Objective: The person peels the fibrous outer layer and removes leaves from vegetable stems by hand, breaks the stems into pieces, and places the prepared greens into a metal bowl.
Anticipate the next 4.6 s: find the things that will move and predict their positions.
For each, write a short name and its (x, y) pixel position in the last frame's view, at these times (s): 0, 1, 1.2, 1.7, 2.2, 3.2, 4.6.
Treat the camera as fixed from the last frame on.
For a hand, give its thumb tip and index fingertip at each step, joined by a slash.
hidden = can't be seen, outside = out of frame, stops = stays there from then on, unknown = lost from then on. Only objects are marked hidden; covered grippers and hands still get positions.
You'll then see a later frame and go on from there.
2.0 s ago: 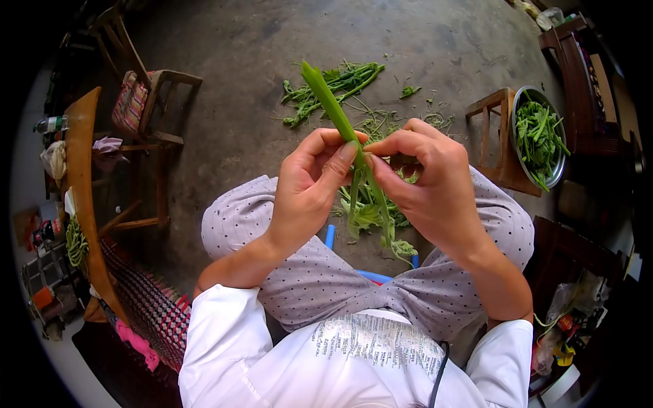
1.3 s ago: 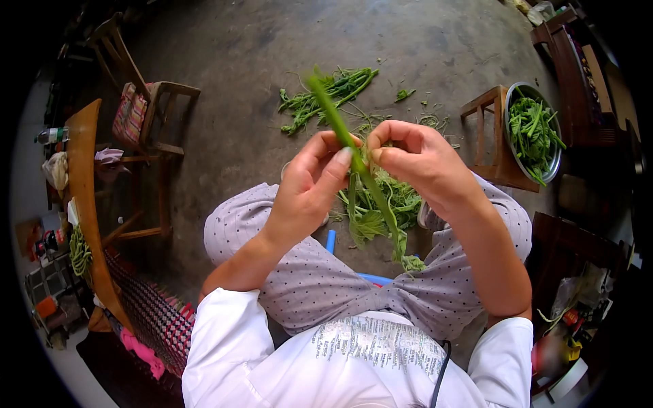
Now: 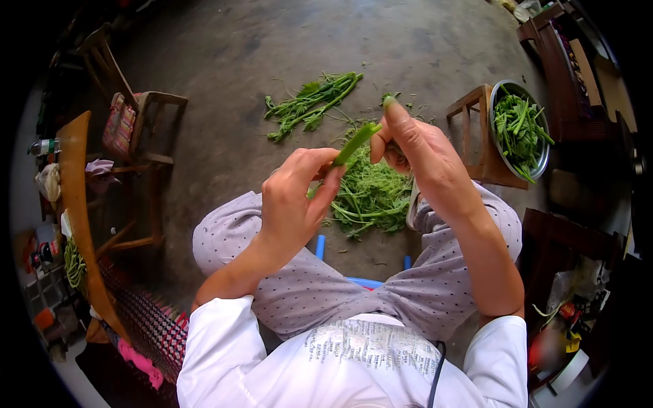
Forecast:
thick green vegetable stem: (347, 153) (320, 151) (319, 147) (340, 151) (357, 149) (298, 143) (344, 152)
bunch of stringy peel fibers: hidden (361, 144) (381, 113) (390, 120) hidden hidden (369, 123)
left hand: (336, 167)/(336, 156) (311, 139)/(325, 136) (308, 135)/(323, 133) (338, 167)/(348, 161) (349, 169)/(356, 163) (290, 129)/(306, 117) (331, 151)/(345, 133)
right hand: (390, 110)/(381, 157) (375, 146)/(381, 149) (415, 90)/(390, 113) (394, 100)/(398, 129) (379, 121)/(389, 135) (353, 172)/(365, 171) (382, 98)/(372, 139)

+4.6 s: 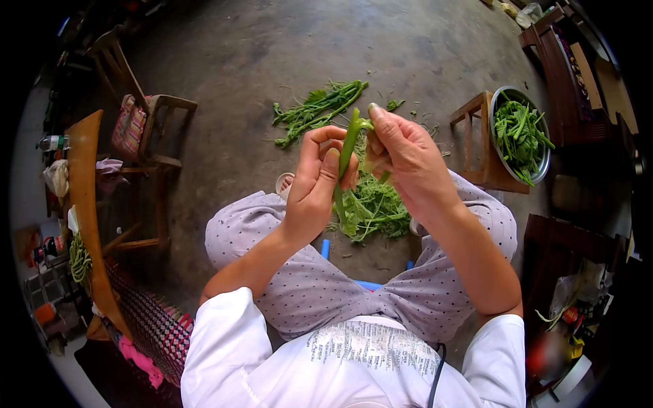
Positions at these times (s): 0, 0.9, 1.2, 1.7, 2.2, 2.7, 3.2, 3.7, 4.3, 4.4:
thick green vegetable stem: (347, 153) (289, 155) (316, 159) (298, 158) (318, 145) (322, 142) stops
bunch of stringy peel fibers: (369, 126) (452, 131) (436, 139) (401, 156) hidden hidden hidden hidden hidden hidden
left hand: (335, 152)/(348, 136) (260, 113)/(289, 99) (291, 120)/(325, 111) (273, 118)/(302, 107) (308, 132)/(325, 124) (304, 128)/(319, 122) (320, 137)/(330, 128) (324, 141)/(331, 129) (330, 145)/(335, 132) (333, 146)/(338, 132)
right hand: (381, 104)/(372, 141) (472, 89)/(466, 81) (355, 160)/(339, 142) (399, 142)/(396, 141) (368, 160)/(374, 152) (354, 162)/(351, 149) (347, 149)/(341, 150) (343, 149)/(342, 151) (349, 146)/(350, 149) (350, 148)/(353, 152)

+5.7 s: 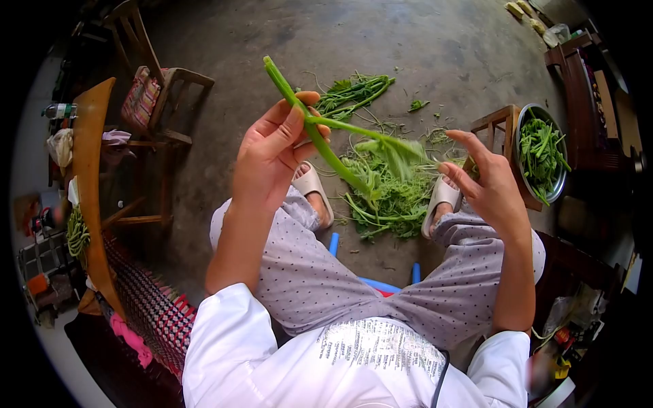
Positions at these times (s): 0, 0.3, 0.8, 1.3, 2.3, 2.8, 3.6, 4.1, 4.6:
thick green vegetable stem: (311, 128) (321, 129) (360, 144) (374, 134) (371, 130) (355, 123) (365, 124) (335, 106) (288, 103)
bunch of stringy peel fibers: hidden hidden hidden hidden hidden hidden hidden (419, 156) (451, 164)
left hand: (289, 109)/(310, 96) (316, 128)/(329, 108) (349, 154)/(347, 139) (361, 123)/(378, 122) (360, 116)/(374, 118) (366, 127)/(382, 130) (375, 132)/(386, 134) (308, 88)/(320, 85) (209, 83)/(208, 78)
right hand: (446, 166)/(455, 143) (447, 161)/(443, 152) (392, 165)/(394, 147) (395, 156)/(400, 145) (403, 158)/(405, 145) (394, 150)/(388, 143) (393, 142)/(389, 148) (434, 140)/(422, 133) (476, 181)/(483, 178)

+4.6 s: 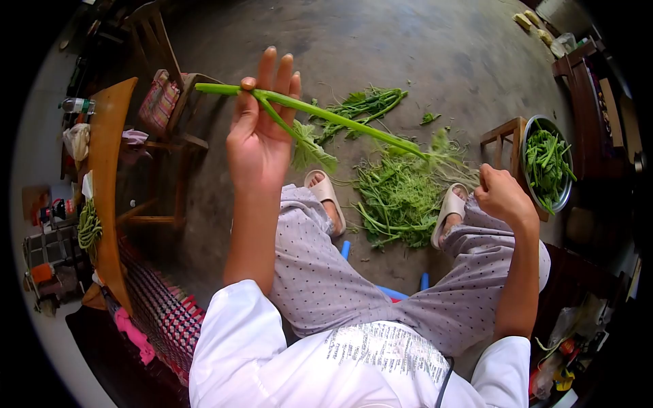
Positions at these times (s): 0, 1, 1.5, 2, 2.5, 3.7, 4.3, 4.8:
thick green vegetable stem: (316, 112) (362, 144) (376, 146) (376, 148) (360, 146) (347, 120) (355, 124) (347, 128)
bunch of stringy peel fibers: (459, 173) hidden hidden hidden hidden hidden hidden (454, 145)
left hand: (245, 89)/(245, 85) (347, 134)/(357, 130) (365, 139)/(371, 134) (368, 141)/(375, 140) (371, 148)/(377, 147) (287, 95)/(303, 79) (357, 128)/(359, 98) (327, 123)/(324, 94)
right hand: (482, 189)/(489, 186) (392, 169)/(397, 158) (401, 171)/(406, 169) (402, 167)/(407, 150) (399, 164)/(397, 156) (434, 173)/(432, 160) (427, 157)/(427, 155) (469, 132)/(464, 133)

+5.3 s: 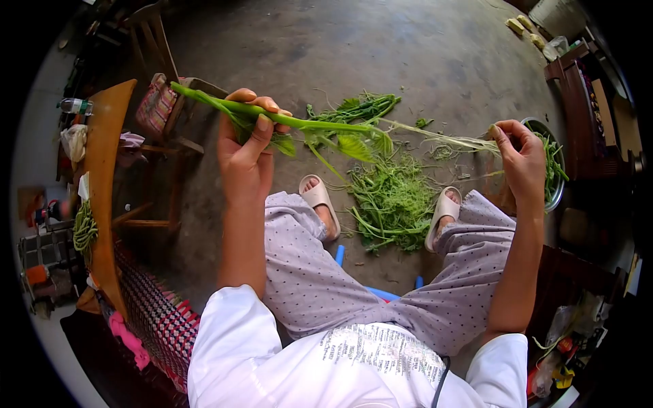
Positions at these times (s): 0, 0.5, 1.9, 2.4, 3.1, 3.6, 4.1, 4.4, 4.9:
thick green vegetable stem: (291, 122) (224, 120) (320, 89) (307, 81) (303, 89) (316, 102) (389, 117) (414, 150) (420, 140)
bunch of stringy peel fibers: (464, 143) (448, 159) hidden hidden hidden hidden hidden hidden hidden
left hand: (266, 117)/(255, 93) (167, 140)/(156, 118) (341, 96)/(322, 73) (314, 82)/(296, 69) (300, 84)/(285, 74) (324, 103)/(308, 84) (362, 132)/(357, 121) (393, 152)/(403, 136) (405, 146)/(406, 132)
right hand: (494, 127)/(494, 131) (493, 136)/(495, 135) (402, 181)/(396, 162) (418, 172)/(396, 169) (438, 173)/(417, 175) (423, 164)/(419, 151) (432, 149)/(436, 131) (429, 160)/(431, 146) (440, 155)/(449, 146)

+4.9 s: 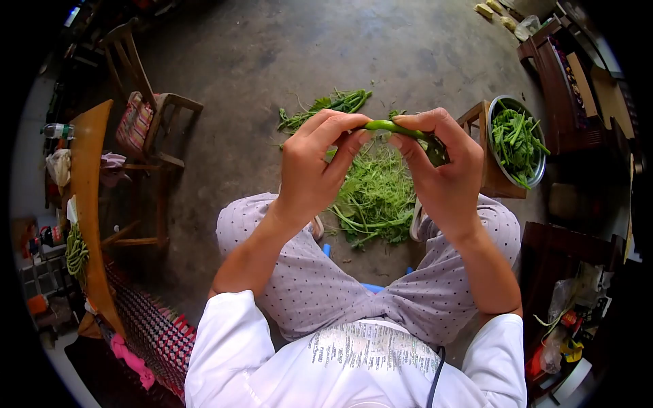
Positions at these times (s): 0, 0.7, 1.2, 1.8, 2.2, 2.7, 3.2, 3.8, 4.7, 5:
thick green vegetable stem: (377, 124) (345, 137) (333, 149) (335, 160) (356, 154) (432, 152) (471, 137) (522, 167) hidden hidden
leafy shoot tip: hidden (397, 146) (408, 151) (394, 166) (396, 169) (453, 196) (470, 192) (503, 186) hidden hidden
thin stalk with a leaf: hidden (331, 163) (313, 170) (322, 195) (332, 193) (408, 159) (421, 139) (416, 153) (407, 177) (381, 166)
left hand: (364, 132)/(363, 119) (317, 99)/(337, 95) (279, 93)/(301, 89) (293, 114)/(306, 111) (342, 143)/(340, 117) (401, 164)/(411, 145) (417, 141)/(417, 141) (395, 163)/(394, 148) (406, 158)/(410, 151) (381, 153)/(386, 141)
right hand: (399, 136)/(405, 126) (381, 146)/(386, 134) (382, 154)/(370, 149) (358, 172)/(362, 169) (360, 169)/(364, 174) (438, 129)/(423, 142) (481, 124)/(469, 132) (530, 145)/(514, 142) (426, 147)/(426, 146) (394, 140)/(398, 134)

